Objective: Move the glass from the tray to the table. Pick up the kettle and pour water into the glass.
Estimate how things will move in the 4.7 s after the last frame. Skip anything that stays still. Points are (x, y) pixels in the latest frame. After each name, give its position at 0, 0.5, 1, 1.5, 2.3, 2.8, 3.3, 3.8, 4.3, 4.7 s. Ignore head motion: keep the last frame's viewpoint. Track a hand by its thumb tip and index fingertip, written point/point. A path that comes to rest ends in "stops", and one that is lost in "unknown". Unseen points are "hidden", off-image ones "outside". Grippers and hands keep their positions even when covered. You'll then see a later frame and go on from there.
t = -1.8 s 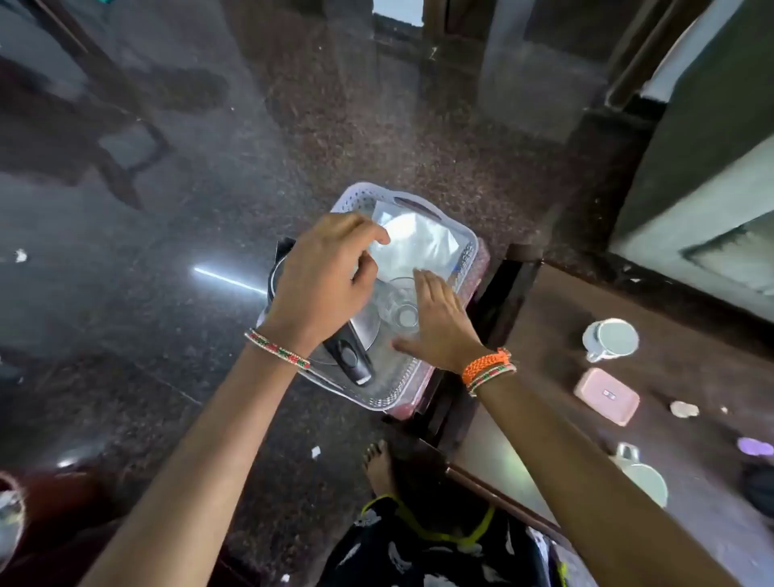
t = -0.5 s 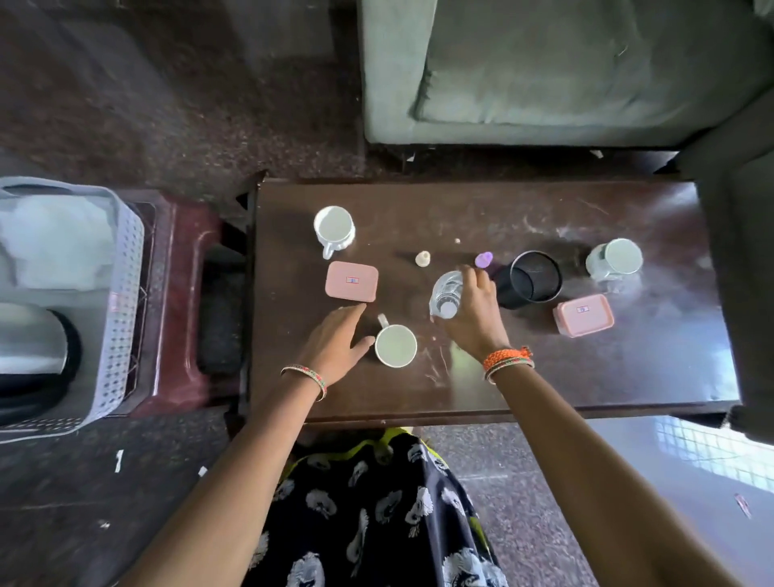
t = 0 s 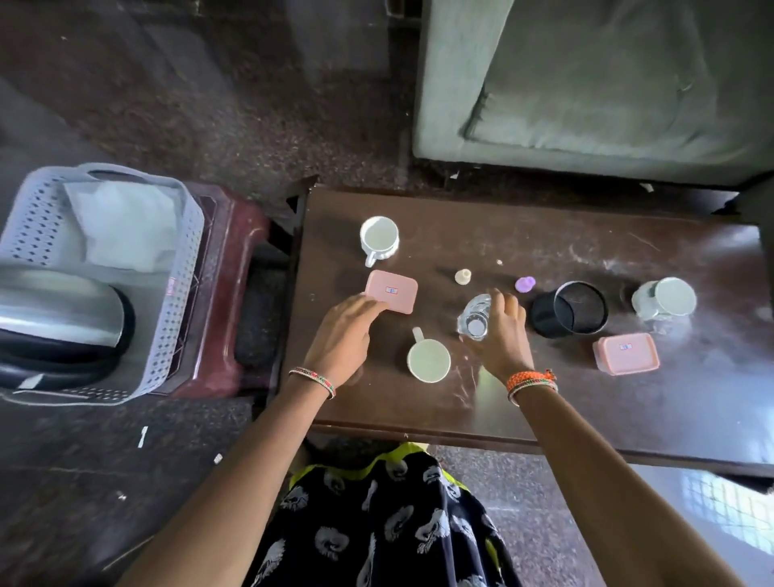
steel kettle with black handle: (60, 327) (60, 327) (47, 314) (7, 175) (584, 299) (592, 337) (586, 387) (578, 394) (575, 396) (577, 386)
left hand: (357, 324)/(387, 300) outside outside outside (447, 312)/(452, 294) (463, 330)/(456, 302) (462, 330)/(468, 305) (460, 345)/(462, 306) stops
right hand: (462, 338)/(492, 293) (144, 298)/(140, 271) outside outside (691, 281)/(692, 338) (688, 312)/(712, 372) (669, 368)/(689, 412) (618, 351)/(652, 403) (583, 331)/(613, 381) (577, 318)/(608, 364)

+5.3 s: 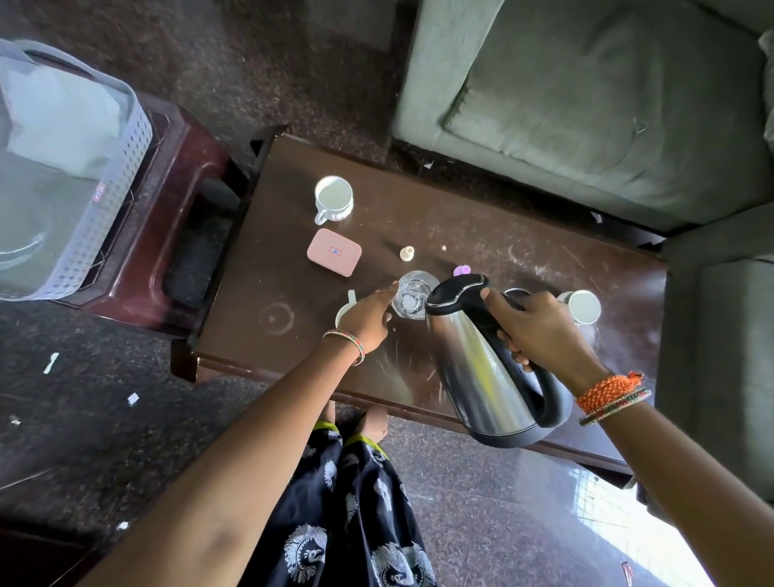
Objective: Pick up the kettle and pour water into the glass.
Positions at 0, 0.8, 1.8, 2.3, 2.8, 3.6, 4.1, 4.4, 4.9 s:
right hand: (485, 288)/(506, 336) (487, 299)/(507, 347) (484, 295)/(505, 338) (479, 295)/(505, 338) (481, 299)/(509, 339) (480, 297)/(514, 338) (478, 293)/(513, 333) (479, 294)/(515, 334) (507, 315)/(537, 362)

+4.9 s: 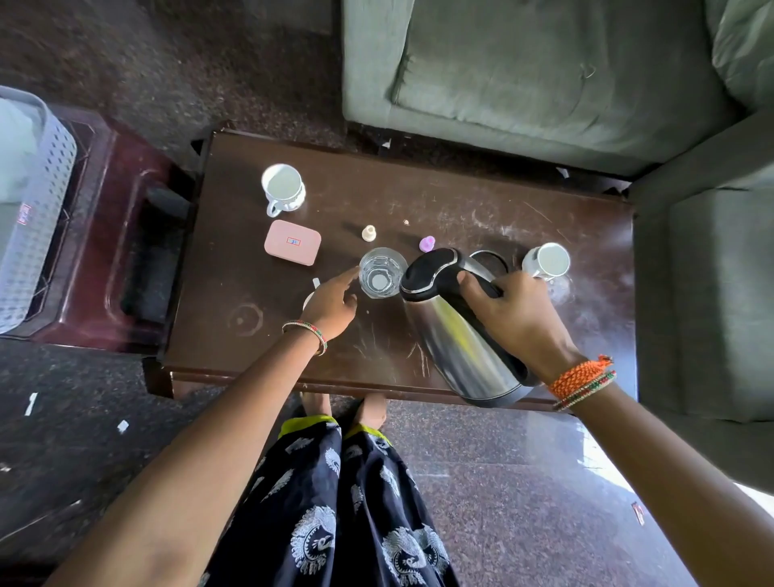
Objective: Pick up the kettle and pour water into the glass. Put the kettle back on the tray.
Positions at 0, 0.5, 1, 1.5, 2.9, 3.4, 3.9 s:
steel kettle with black handle: (462, 329) (453, 316) (407, 248) (145, 202) outside outside outside
left hand: (349, 297)/(360, 266) (356, 282)/(373, 260) (328, 178)/(351, 187) outside outside outside outside
right hand: (463, 274)/(501, 317) (513, 279)/(518, 331) (526, 170)/(506, 258) outside outside outside (3, 130)/(14, 100)

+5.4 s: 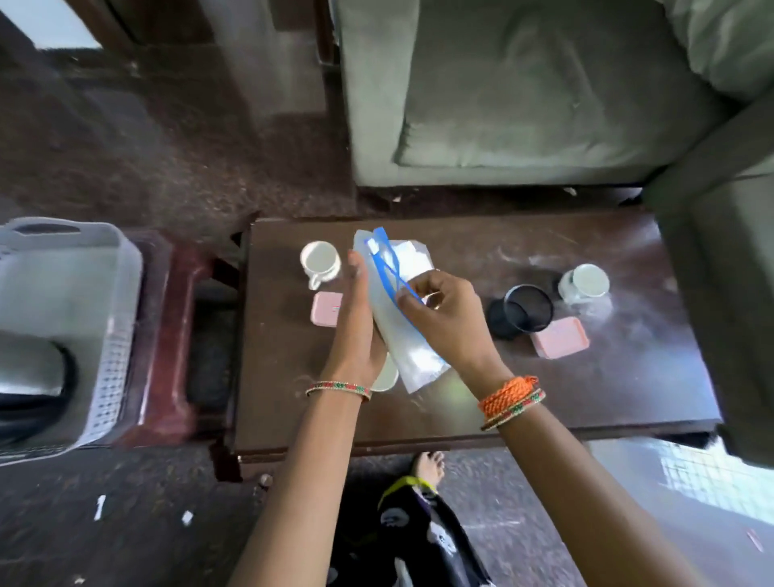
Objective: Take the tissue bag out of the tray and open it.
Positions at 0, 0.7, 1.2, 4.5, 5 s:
clear zip bag with blue seal: (400, 312) (468, 301) (470, 298) (508, 325) (492, 326)
white tissue: hidden hidden hidden (471, 325) (500, 316)
left hand: (359, 250)/(404, 257) (478, 257)/(496, 268) (433, 261)/(436, 291) (433, 298)/(445, 291) (433, 311)/(432, 291)
right hand: (399, 294)/(403, 303) (465, 295)/(456, 284) (517, 284)/(523, 294) (518, 309)/(512, 317) unknown

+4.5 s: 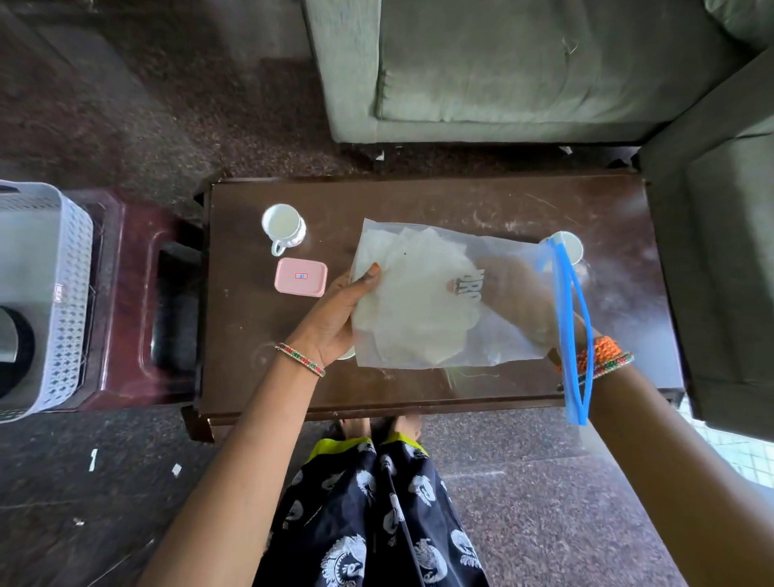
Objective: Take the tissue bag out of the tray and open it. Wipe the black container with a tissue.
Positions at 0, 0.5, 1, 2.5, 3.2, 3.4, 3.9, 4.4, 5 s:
clear zip bag with blue seal: (460, 298) (444, 298) (425, 288) (346, 273) (259, 383) (268, 371) (260, 359) stops
white tissue: (426, 297) (452, 288) (484, 277) (443, 304) (372, 326) (355, 319) (369, 291) (487, 289) (503, 281)
left hand: (381, 269)/(395, 262) (381, 283)/(384, 261) (368, 289)/(364, 270) (270, 265)/(271, 245) (226, 364)/(223, 356) (233, 355)/(228, 348) (364, 291)/(361, 293) (480, 276)/(486, 256) (478, 283)/(487, 274)

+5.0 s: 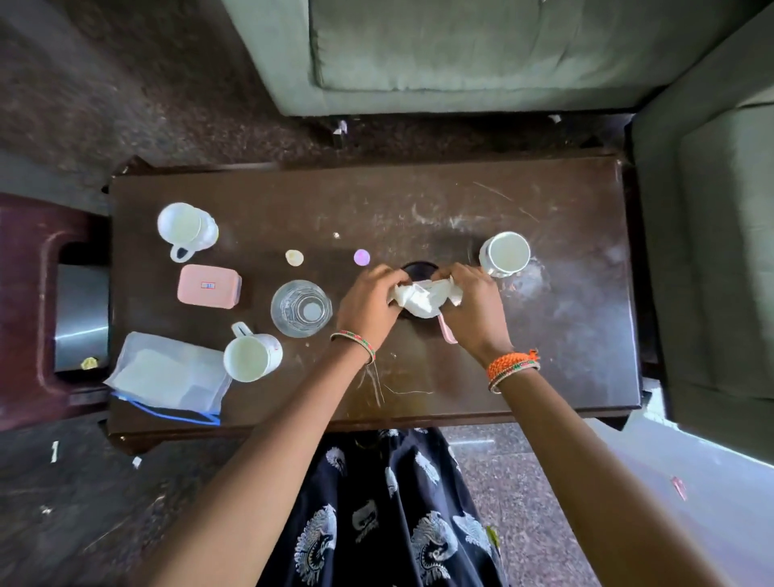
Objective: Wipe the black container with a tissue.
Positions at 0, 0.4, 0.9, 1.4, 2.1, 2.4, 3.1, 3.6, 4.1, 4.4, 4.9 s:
white tissue: (424, 297) (410, 282) (415, 297) (431, 286) (424, 284) (418, 286) (424, 277) (425, 284) (427, 281) (424, 284) (421, 284)
left hand: (396, 298)/(407, 289) (396, 292)/(400, 257) (391, 306)/(407, 281) (399, 291)/(426, 253) (393, 289)/(393, 279) (410, 292)/(401, 267) (407, 275)/(395, 277) (407, 275)/(404, 267) (404, 286)/(406, 281) (403, 284)/(401, 281) (409, 288)/(400, 260)
right hand: (443, 302)/(435, 283) (438, 281)/(425, 267) (438, 294)/(421, 279) (443, 295)/(442, 282) (450, 293)/(444, 276) (442, 294)/(432, 273) (432, 271)/(439, 262) (432, 267)/(432, 262) (437, 292)/(443, 273) (432, 289)/(438, 274) (426, 288)/(441, 266)

